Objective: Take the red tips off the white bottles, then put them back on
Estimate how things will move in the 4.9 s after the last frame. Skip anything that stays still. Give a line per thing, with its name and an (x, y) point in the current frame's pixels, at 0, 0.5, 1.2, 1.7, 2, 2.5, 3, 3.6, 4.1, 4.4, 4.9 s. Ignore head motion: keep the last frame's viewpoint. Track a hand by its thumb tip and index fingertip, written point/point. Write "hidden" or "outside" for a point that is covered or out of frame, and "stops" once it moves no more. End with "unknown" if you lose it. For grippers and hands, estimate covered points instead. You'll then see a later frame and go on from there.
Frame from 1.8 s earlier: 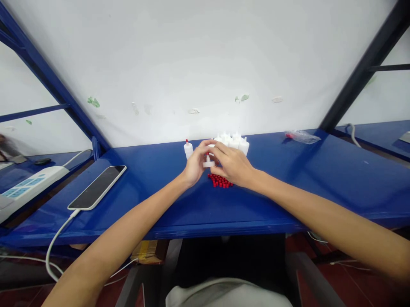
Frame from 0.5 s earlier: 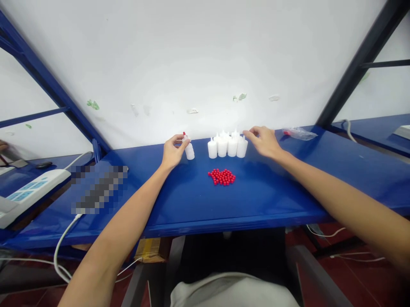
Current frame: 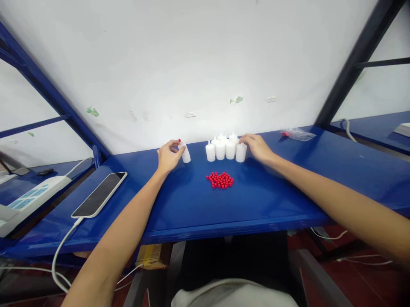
white bottle with red tip: (186, 154) (180, 153) stops
white plastic bottle: (241, 152) (240, 158) (238, 160) (228, 160) (230, 161) (228, 158) hidden hidden (190, 161) stops
left hand: (185, 147)/(182, 144) (177, 143)/(171, 138) (205, 180)/(207, 175) (214, 180)/(207, 178) (215, 177)/(208, 179) (215, 167)/(206, 172) (216, 167)/(213, 172) (219, 173)/(215, 177) (193, 158)/(184, 167) (197, 156)/(189, 165) (216, 168)/(213, 170)
right hand: (242, 140)/(240, 145) (236, 152)/(234, 157) (233, 152)/(234, 162) (221, 161)/(231, 168) (223, 166)/(227, 168) (223, 151)/(227, 165) (214, 165)/(220, 173) (217, 172)/(223, 177) (221, 156)/(223, 165) (219, 155)/(223, 166) (211, 164)/(216, 175)

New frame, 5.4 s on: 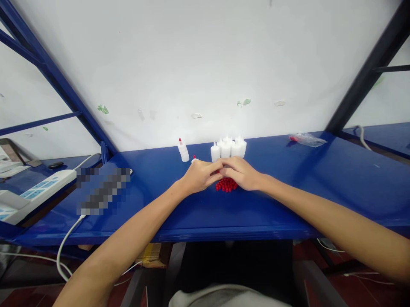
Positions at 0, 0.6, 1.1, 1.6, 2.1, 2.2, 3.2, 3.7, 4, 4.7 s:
white plastic bottle: (219, 165) (204, 146) (195, 154) hidden hidden hidden hidden hidden hidden hidden
white plastic bottle: hidden (226, 154) (226, 158) (226, 162) (226, 167) (223, 167) (222, 163) (192, 150) (191, 151) hidden
left hand: (224, 173)/(220, 173) (200, 147)/(196, 155) (195, 151)/(189, 158) (197, 150)/(192, 158) (212, 156)/(209, 169) (217, 160)/(211, 168) (226, 169)/(229, 168) (192, 145)/(190, 147) (195, 150)/(195, 148) (215, 175)/(224, 173)
right hand: (222, 170)/(222, 176) (227, 155)/(220, 152) (223, 158)/(223, 168) (223, 158)/(222, 167) (223, 167)/(218, 167) (222, 168)/(218, 166) (223, 165)/(220, 161) (229, 164)/(229, 170) (228, 166)/(222, 168) (232, 160)/(227, 164)

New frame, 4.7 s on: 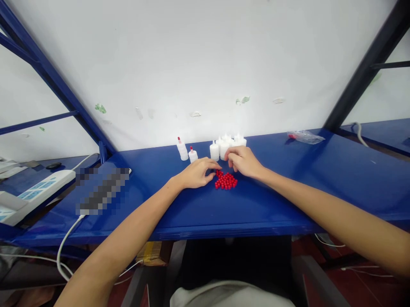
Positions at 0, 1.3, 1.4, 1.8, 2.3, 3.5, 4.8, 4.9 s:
white plastic bottle: (224, 151) (222, 158) (222, 158) (223, 159) (224, 155) (217, 156) stops
left hand: (214, 174)/(223, 171) (221, 165)/(225, 162) (220, 165)/(225, 163) (218, 169)/(223, 167) (219, 160)/(221, 157) (215, 153)/(216, 150) (223, 162)/(227, 161) (220, 158)/(223, 156)
right hand: (230, 158)/(225, 162) (220, 163)/(216, 159) (219, 163)/(216, 160) (220, 166)/(215, 163) (220, 158)/(216, 153) (220, 150)/(215, 156) (223, 157)/(218, 167) (222, 155)/(214, 159)

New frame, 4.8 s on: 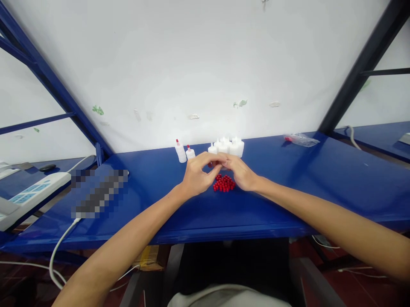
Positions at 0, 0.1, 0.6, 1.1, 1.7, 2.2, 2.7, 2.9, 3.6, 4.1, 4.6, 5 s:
white plastic bottle: (218, 163) (216, 161) (188, 146) (185, 148) hidden hidden hidden hidden hidden hidden hidden hidden
white plastic bottle: (212, 149) (212, 149) (212, 149) (220, 162) (224, 163) (223, 159) (228, 158) (227, 158) (226, 163) (224, 164) (218, 163) (215, 164)
left hand: (222, 165)/(226, 164) (219, 160)/(222, 158) (186, 140)/(188, 139) (187, 143)/(190, 140) (213, 179)/(226, 175) (213, 178)/(229, 177) (216, 180)/(226, 178) (217, 179)/(225, 179) (215, 169)/(218, 169) (217, 165)/(219, 163) (215, 165)/(220, 164) (218, 168)/(221, 166)
right hand: (221, 160)/(217, 170) (221, 157)/(213, 162) (214, 162)/(207, 148) (219, 158)/(221, 151) (221, 159)/(214, 159) (221, 159)/(218, 165) (223, 159)/(222, 162) (223, 160)/(221, 159) (224, 166)/(223, 168) (221, 168)/(220, 168) (214, 163)/(223, 172) (215, 164)/(220, 172)

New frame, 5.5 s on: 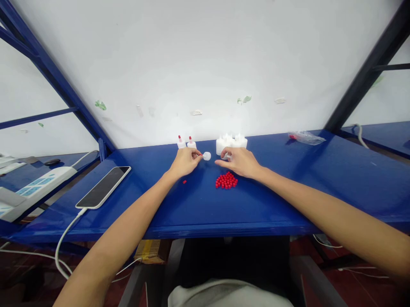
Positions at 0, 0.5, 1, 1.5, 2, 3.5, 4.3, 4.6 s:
white plastic bottle: (227, 156) (229, 155) (222, 156) (222, 161) (220, 151) stops
left hand: (203, 156)/(203, 158) (198, 157)/(201, 155) (221, 161)/(221, 138) (220, 164)/(226, 159) (213, 152)/(213, 150) (225, 163)/(227, 160) (227, 166)/(220, 170) (222, 161)/(221, 165)
right hand: (216, 161)/(222, 159) (221, 155)/(222, 159) (221, 164)/(216, 159) (222, 160)/(218, 163) (220, 154)/(216, 150) (223, 162)/(214, 154) (222, 157)/(213, 147) (217, 156)/(210, 147)

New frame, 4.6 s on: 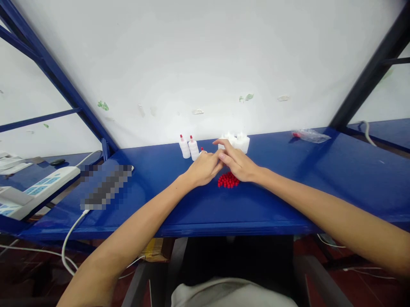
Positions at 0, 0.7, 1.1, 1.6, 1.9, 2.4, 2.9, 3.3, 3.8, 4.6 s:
white plastic bottle: (220, 151) (203, 143) (202, 145) (192, 145) stops
small red tip: hidden (186, 180) (186, 180) (186, 180) (197, 169) (219, 147) (224, 203) hidden hidden hidden
left hand: (224, 160)/(223, 164) (198, 143)/(199, 142) (198, 142)/(198, 141) (196, 151)/(186, 160) (190, 184)/(180, 182) (222, 149)/(223, 148) (219, 153)/(221, 155) (225, 217)/(222, 202) (228, 165)/(227, 162) (225, 168)/(229, 165)
right hand: (219, 155)/(212, 146) (224, 162)/(220, 161) (225, 159)/(220, 164) (229, 155)/(225, 157) (231, 152)/(228, 159) (225, 151)/(225, 151) (222, 150)/(223, 154) (224, 151)/(223, 158) (227, 150)/(229, 162) (223, 165)/(222, 161)

